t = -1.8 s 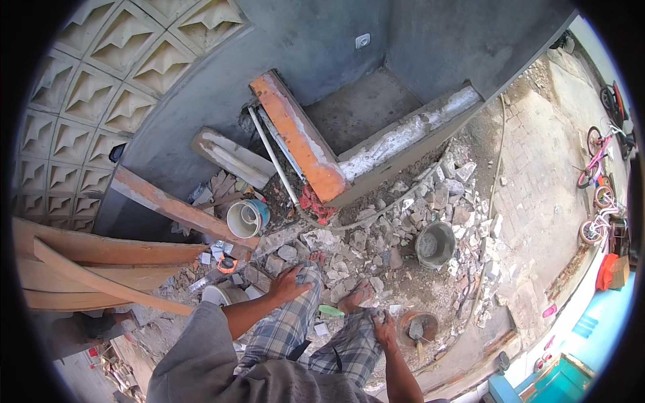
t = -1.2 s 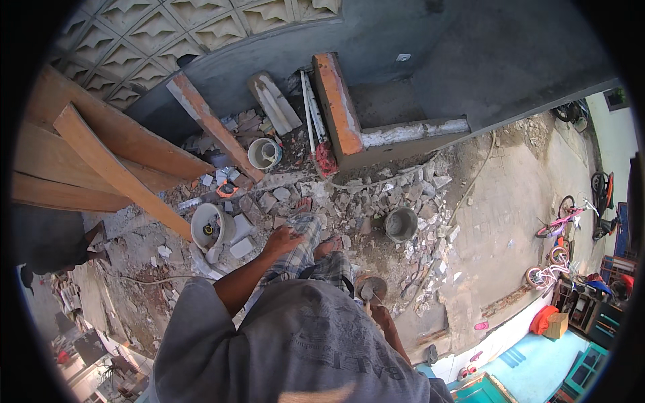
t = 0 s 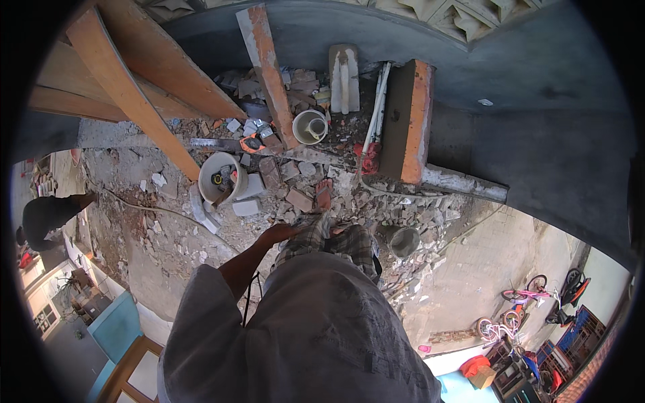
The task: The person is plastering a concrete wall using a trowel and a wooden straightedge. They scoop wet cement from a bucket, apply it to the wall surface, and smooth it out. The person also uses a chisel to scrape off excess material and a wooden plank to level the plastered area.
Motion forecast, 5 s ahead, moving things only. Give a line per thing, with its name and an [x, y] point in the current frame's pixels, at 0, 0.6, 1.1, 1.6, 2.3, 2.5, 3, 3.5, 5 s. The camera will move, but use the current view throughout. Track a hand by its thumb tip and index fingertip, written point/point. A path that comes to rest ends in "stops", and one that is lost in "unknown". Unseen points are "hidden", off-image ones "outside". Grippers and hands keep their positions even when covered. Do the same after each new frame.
long-handled metal pincers: hidden hidden [332, 155] [323, 161] [349, 208] [378, 214] [435, 216] [434, 192] [431, 183]
left hand: [301, 230]/[295, 231] [313, 248]/[303, 238] [338, 249]/[323, 233] [333, 247]/[320, 234] [345, 207]/[346, 206] [376, 210]/[377, 218] [403, 187]/[400, 186] [404, 174]/[416, 181] [406, 173]/[410, 176]
right hand: [384, 297]/[382, 293] [392, 246]/[394, 242] [330, 167]/[335, 162] [323, 167]/[322, 162] [352, 222]/[355, 206] [380, 237]/[382, 221] [437, 226]/[430, 214] [437, 198]/[432, 190] [436, 188]/[435, 189]

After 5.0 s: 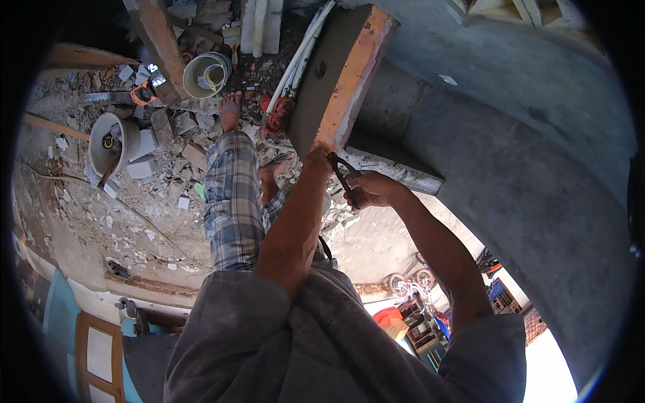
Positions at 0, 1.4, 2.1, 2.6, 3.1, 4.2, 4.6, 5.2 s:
long-handled metal pincers: [345, 178] [389, 188] [403, 182] [408, 104] [390, 91] [393, 88] [392, 94] [387, 89]
left hand: [321, 142]/[326, 146] [306, 137]/[315, 154] [333, 130]/[330, 118] [346, 97]/[353, 81] [352, 100]/[356, 81] [364, 103]/[362, 84] stops
right hand: [351, 184]/[350, 183] [403, 206]/[397, 190] [408, 206]/[410, 185] [408, 120]/[405, 96] [398, 112]/[397, 89] [406, 104]/[406, 83] [400, 103]/[403, 104] [401, 109]/[402, 99]

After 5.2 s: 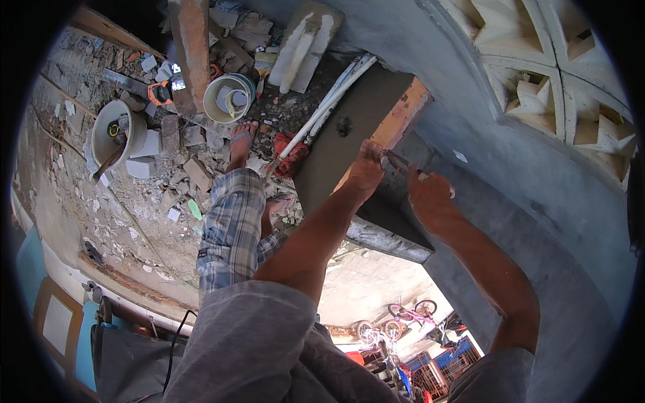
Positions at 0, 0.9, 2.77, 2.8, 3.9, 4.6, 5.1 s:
long-handled metal pincers: [406, 167] [410, 177] [397, 262] [398, 262] [447, 114] [440, 112] [441, 105]
left hand: [375, 171]/[379, 152] [372, 169]/[379, 148] [356, 151]/[366, 139] [356, 152]/[367, 139] [395, 130]/[403, 110] [397, 133]/[401, 117] [396, 134]/[403, 116]
right hand: [415, 191]/[418, 180] [418, 194]/[417, 182] [398, 280]/[408, 263] [397, 281]/[406, 265] [450, 134]/[453, 113] [450, 136]/[456, 119] [459, 126]/[457, 104]

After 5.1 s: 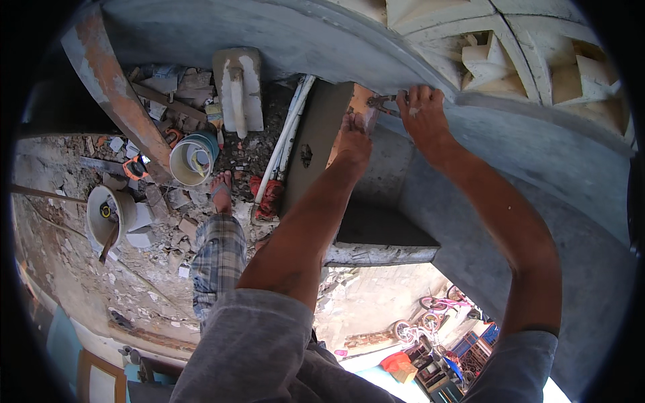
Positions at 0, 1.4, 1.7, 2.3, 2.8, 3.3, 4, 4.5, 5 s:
short orange wooden plank with cement stains: [348, 151] [348, 151] [348, 151] [348, 151] [348, 151] [348, 151] [332, 180] [326, 179] [278, 270]
long-handled metal pincers: [393, 104] [399, 104] [392, 106] [412, 117] [443, 245] [390, 270] [388, 278] [344, 311] [314, 314]
left hand: [359, 148]/[362, 125] [358, 141]/[361, 118] [356, 139]/[360, 117] [356, 137]/[359, 119] [345, 133]/[352, 112] [327, 137]/[346, 111] [337, 177]/[312, 148] [330, 170]/[306, 148] [273, 253]/[239, 217]
right hand: [420, 120]/[410, 96] [424, 118]/[417, 103] [419, 120]/[417, 111] [432, 124]/[431, 122] [457, 269]/[457, 255] [405, 284]/[403, 272] [385, 298]/[402, 286] [339, 330]/[355, 318] [309, 327]/[310, 319]

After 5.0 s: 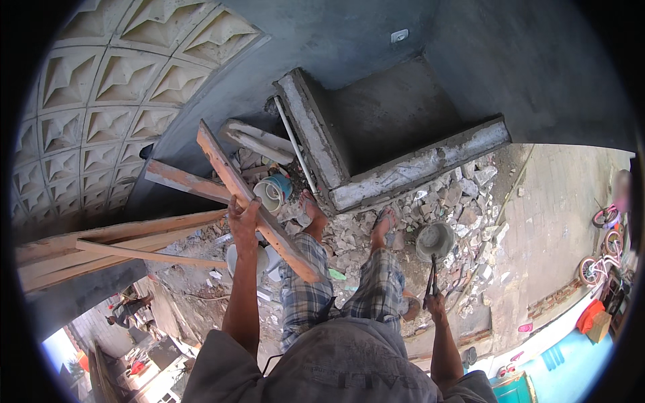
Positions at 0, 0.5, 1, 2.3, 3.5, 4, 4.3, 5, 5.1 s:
short orange wooden plank with cement stains: [254, 208] [263, 271] [257, 317] [300, 372] [288, 366] [299, 357] [323, 340] [352, 287] [368, 266]
long-handled metal pincers: [432, 279] [430, 285] [416, 320] [372, 327] hidden hidden hidden hidden hidden
left hand: [257, 201]/[243, 195] [246, 257]/[260, 252] [242, 299]/[251, 290] [308, 342]/[322, 339] [286, 336]/[309, 334] [296, 346]/[310, 338] [265, 324]/[285, 322] [315, 293]/[317, 278] [323, 270]/[327, 257]
right hand: [428, 296]/[432, 286] [424, 300]/[425, 300] [412, 329]/[413, 332] [363, 338]/[369, 324] [380, 329]/[383, 323] [340, 325]/[335, 320] [372, 314]/[369, 312] [395, 245]/[397, 245] [400, 226]/[402, 228]

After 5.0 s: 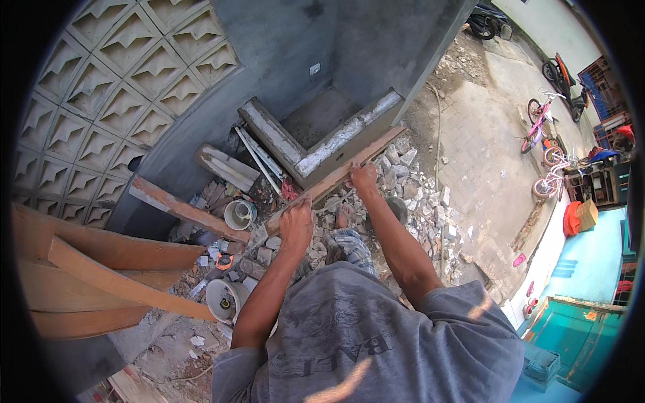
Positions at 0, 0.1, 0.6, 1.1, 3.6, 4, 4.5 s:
short orange wooden plank with cement stains: [336, 178] [340, 163] [340, 114] [343, 117] [323, 69] [302, 64] [267, 99]
left hand: [309, 214]/[307, 198] [309, 195]/[309, 183] [317, 129]/[319, 126] [334, 129]/[334, 129] [315, 122]/[312, 122] [313, 122]/[318, 119] [287, 166]/[292, 166]
right hand: [353, 160]/[355, 166] [350, 146]/[353, 154] [436, 13]/outside [452, 18]/[451, 4] [404, 27]/[408, 15] [351, 107]/[349, 109] [314, 142]/[318, 147]

